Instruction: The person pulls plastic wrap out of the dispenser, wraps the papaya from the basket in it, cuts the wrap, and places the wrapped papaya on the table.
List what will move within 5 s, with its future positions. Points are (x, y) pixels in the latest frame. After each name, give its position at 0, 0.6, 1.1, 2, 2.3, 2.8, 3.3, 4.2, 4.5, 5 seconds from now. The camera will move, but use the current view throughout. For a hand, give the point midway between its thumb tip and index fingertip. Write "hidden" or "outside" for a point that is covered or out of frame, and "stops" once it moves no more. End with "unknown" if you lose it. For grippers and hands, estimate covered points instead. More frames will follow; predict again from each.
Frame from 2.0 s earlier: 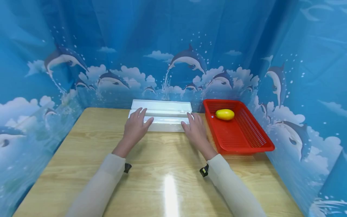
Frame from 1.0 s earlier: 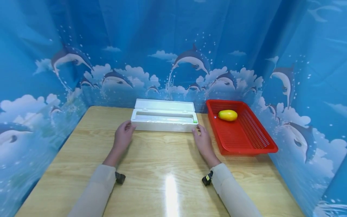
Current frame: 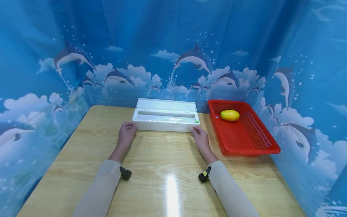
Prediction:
clear plastic wrap sheet: (165, 122) (165, 123) (165, 123) (166, 124) (166, 123) (166, 120) (166, 119) (166, 116) (166, 115) (166, 113)
left hand: (134, 123) (135, 124) (135, 125) (136, 126) (136, 125) (136, 121) (137, 119) (137, 115) (136, 112) (135, 109)
right hand: (192, 129) (192, 129) (192, 129) (193, 131) (194, 128) (194, 124) (194, 122) (195, 118) (196, 116) (196, 112)

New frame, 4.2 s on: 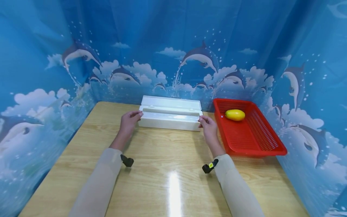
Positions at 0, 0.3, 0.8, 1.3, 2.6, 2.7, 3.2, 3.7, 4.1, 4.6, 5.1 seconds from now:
clear plastic wrap sheet: (171, 115) (171, 113) (171, 112) (171, 109) (172, 104) (172, 103) (172, 100) (172, 97) (173, 95) stops
left hand: (141, 112) (141, 110) (140, 106) (139, 102) (138, 92) (137, 91) (136, 85) (136, 80) (136, 76) (135, 70) (133, 74)
right hand: (200, 117) (200, 115) (201, 111) (202, 107) (207, 97) (208, 96) (209, 91) (210, 86) (212, 82) (213, 77) (214, 80)

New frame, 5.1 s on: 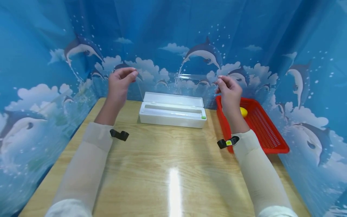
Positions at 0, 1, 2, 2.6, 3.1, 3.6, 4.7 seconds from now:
clear plastic wrap sheet: (176, 90) (173, 110) (172, 131) (171, 139) (172, 141) (171, 144) (171, 147)
left hand: (136, 70) (126, 106) (125, 143) (127, 156) (130, 161) (131, 166) (133, 171)
right hand: (218, 78) (220, 112) (215, 153) (210, 163) (206, 168) (203, 171) (203, 170)

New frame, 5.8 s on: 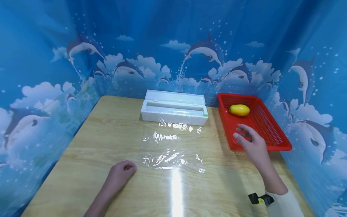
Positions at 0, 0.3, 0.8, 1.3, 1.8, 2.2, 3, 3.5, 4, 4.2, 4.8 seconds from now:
right hand: (236, 129) (241, 117) (245, 107) (243, 103) (244, 102) (245, 102) (240, 105) (237, 107) (239, 108) (239, 108) (237, 110)

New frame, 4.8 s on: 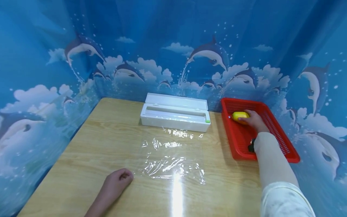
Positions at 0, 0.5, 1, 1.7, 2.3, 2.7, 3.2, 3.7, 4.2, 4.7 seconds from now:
yellow papaya: (241, 116) (241, 117) (245, 112) (245, 110) (227, 122) (209, 132) (187, 140) (179, 141) (175, 143) (172, 145)
right hand: (241, 115) (241, 115) (245, 110) (247, 106) (227, 117) (208, 129) (186, 137) (178, 137) (174, 140) (173, 141)

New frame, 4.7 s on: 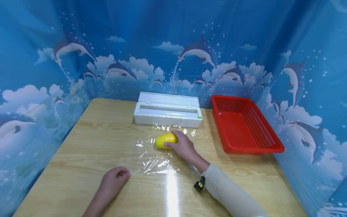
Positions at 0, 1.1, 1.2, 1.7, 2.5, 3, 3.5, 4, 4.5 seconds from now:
clear plastic wrap sheet: (166, 150) (166, 150) (166, 150) (166, 150) (166, 150) (167, 151) (166, 150) (167, 144) (168, 139)
left hand: (129, 174) (129, 174) (129, 175) (129, 174) (129, 174) (129, 174) (129, 171) (130, 159) (132, 142)
right hand: (167, 137) (174, 138) (178, 139) (195, 165) (196, 177) (199, 174) (200, 166) (202, 156) (202, 141)

